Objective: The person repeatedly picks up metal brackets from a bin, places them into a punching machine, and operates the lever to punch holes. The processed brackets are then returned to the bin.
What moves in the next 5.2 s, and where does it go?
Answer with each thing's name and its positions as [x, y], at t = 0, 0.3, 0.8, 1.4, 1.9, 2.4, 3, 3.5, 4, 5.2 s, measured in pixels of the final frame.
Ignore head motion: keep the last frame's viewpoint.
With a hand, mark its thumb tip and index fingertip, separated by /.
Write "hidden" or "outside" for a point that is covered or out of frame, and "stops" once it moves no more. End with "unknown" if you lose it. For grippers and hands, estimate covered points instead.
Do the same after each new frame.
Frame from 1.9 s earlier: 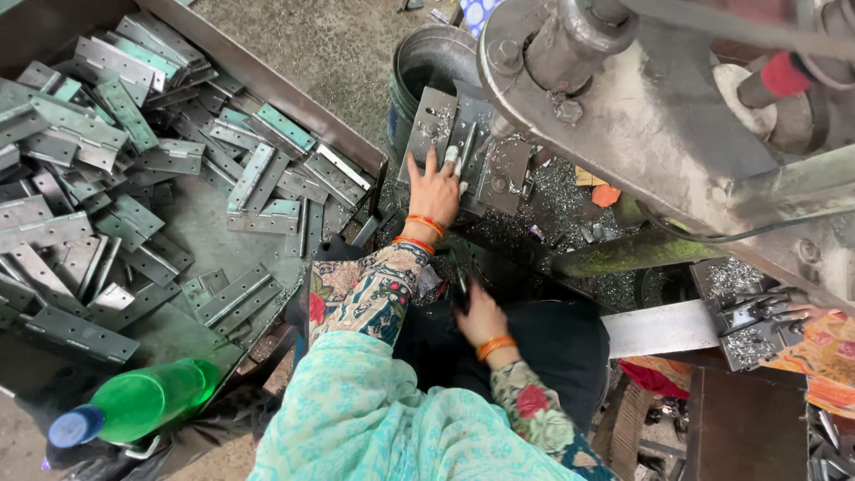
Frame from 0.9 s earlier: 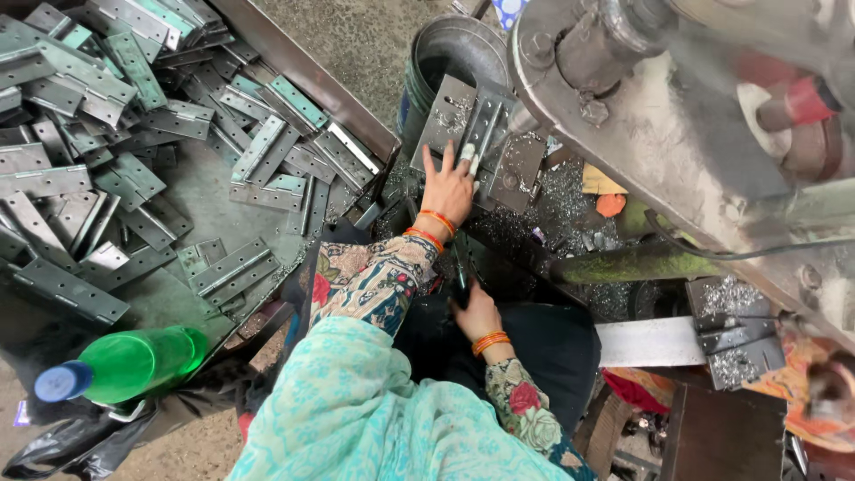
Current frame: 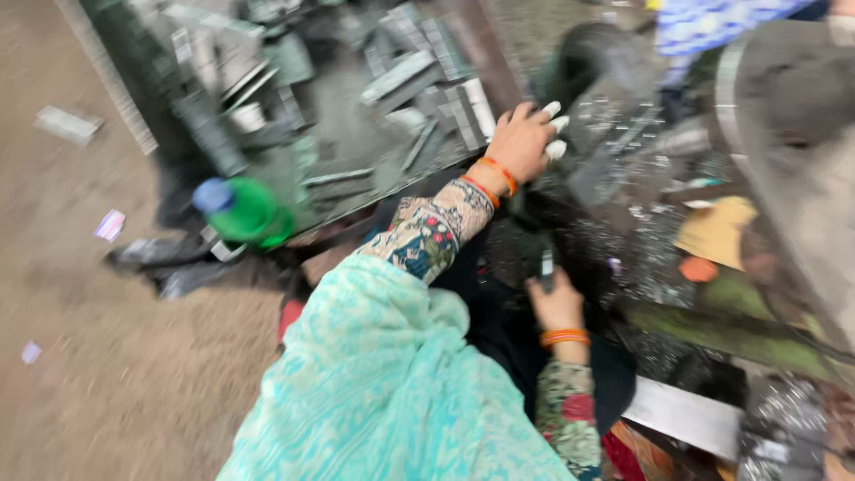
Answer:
steel hinge: [337, 179] [322, 175] [358, 165] [599, 192] [597, 186] [610, 173] [611, 169] [613, 161] [618, 156] [633, 143]
dark machine lever handle: [545, 265] [549, 256] [552, 255] [549, 257] [548, 262] [531, 274] [522, 282] [546, 265] [550, 259] [523, 275]
left hand: [550, 151]/[546, 134] [363, 171]/[363, 156] [357, 150]/[366, 127] [590, 153]/[606, 132] [568, 215]/[591, 186] [568, 195]/[581, 176] [563, 201]/[569, 189] [575, 183]/[575, 177] [578, 181]/[574, 174] [589, 177]/[584, 173]
right hand: [530, 280]/[549, 268] [539, 270]/[561, 256] [541, 273]/[561, 258] [533, 276]/[559, 259] [533, 276]/[559, 260] [516, 288]/[541, 274] [506, 291]/[536, 277] [533, 278]/[555, 266] [535, 273]/[561, 258] [504, 285]/[530, 272]

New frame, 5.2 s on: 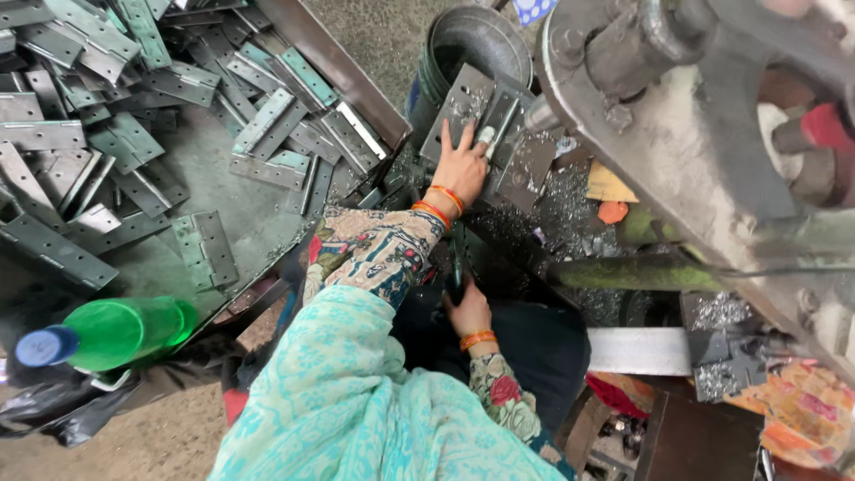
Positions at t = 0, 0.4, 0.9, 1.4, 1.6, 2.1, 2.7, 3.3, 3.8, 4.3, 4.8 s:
steel hinge: [500, 130] [497, 126] [502, 118] [478, 173] [476, 182] [486, 191] [483, 179] [479, 166] [481, 164] [483, 154] [488, 146]
dark machine lever handle: [456, 278] [469, 260] [448, 284] [466, 260] [467, 262] [476, 279] [476, 279] [468, 274] [471, 264] [456, 279] [462, 279]
left hand: [479, 167]/[474, 165] [476, 168]/[471, 158] [483, 156]/[475, 147] [455, 215]/[448, 211] [454, 211]/[450, 200] [468, 184]/[458, 174] [464, 175]/[472, 152] [467, 206]/[459, 184] [463, 203]/[459, 187] [464, 189]/[464, 179] [474, 174]/[470, 166]
right hand: [441, 295]/[461, 272] [461, 281]/[479, 259] [439, 299]/[461, 274] [457, 282]/[472, 260] [457, 283]/[473, 260] [491, 244]/[511, 218] [479, 224]/[486, 204] [458, 285]/[478, 250] [460, 285]/[481, 256] [440, 302]/[465, 275] [453, 292]/[475, 263]

